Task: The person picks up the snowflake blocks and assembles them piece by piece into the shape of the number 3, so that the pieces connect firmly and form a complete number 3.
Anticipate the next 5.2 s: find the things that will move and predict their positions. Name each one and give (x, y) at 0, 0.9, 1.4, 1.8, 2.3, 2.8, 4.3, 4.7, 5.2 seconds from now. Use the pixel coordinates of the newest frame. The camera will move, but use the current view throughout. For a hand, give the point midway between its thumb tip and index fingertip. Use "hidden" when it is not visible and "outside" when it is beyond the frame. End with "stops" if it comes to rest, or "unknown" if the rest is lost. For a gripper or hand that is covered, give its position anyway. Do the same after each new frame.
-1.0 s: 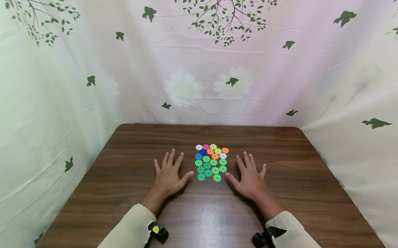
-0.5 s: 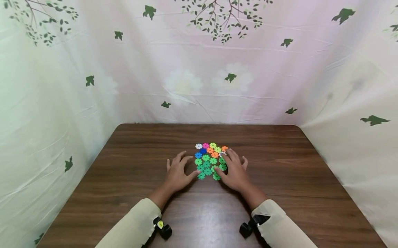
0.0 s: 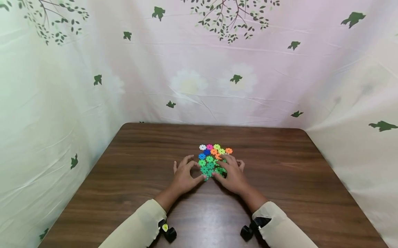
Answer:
dark green snowflake block: (205, 177) (206, 174) (207, 173) (206, 172) (204, 172) (203, 171) (205, 169) stops

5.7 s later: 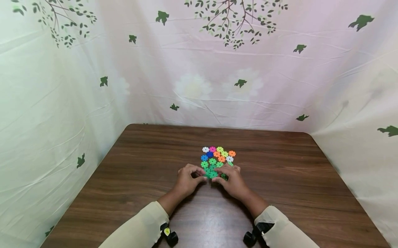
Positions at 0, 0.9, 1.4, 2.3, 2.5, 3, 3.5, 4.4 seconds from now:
dark green snowflake block: (208, 176) (207, 174) (207, 172) (204, 174) (203, 174) (201, 171) (198, 168) (198, 167)
dark green snowflake block: (213, 175) (212, 175) (211, 173) (209, 173) (208, 174) (206, 170) (202, 165) (203, 165)
left hand: (209, 177) (209, 178) (208, 175) (210, 174) (212, 175) (208, 172) (203, 167) (203, 167)
right hand: (215, 177) (214, 177) (215, 175) (214, 174) (213, 174) (216, 171) (212, 170) (209, 172)

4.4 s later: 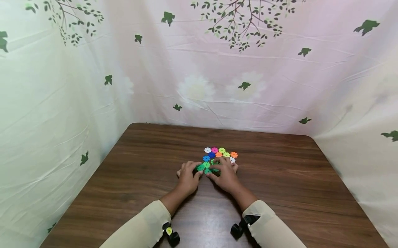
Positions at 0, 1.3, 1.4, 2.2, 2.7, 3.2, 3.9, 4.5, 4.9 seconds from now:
dark green snowflake block: (208, 171) (210, 166) (210, 166) (210, 166) (210, 168) (210, 170) (208, 166) (207, 163) (206, 162)
right hand: (210, 173) (213, 169) (214, 169) (214, 168) (213, 170) (214, 172) (214, 169) (216, 167) (217, 167)

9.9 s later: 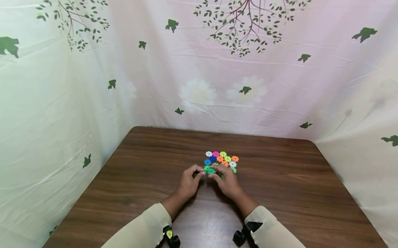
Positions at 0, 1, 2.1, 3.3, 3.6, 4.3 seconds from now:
right hand: (211, 173) (214, 170) (221, 169) (226, 173) stops

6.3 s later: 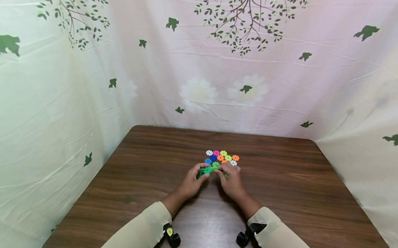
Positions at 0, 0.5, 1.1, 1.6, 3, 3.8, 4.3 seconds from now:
dark green snowflake block: (208, 169) (208, 170) (207, 169) (204, 166) stops
light green snowflake block: (215, 167) (214, 168) (212, 168) (208, 164) (205, 162) stops
left hand: (212, 171) (212, 171) (212, 170) (209, 166) stops
right hand: (218, 172) (217, 172) (217, 171) (222, 169) (226, 179) stops

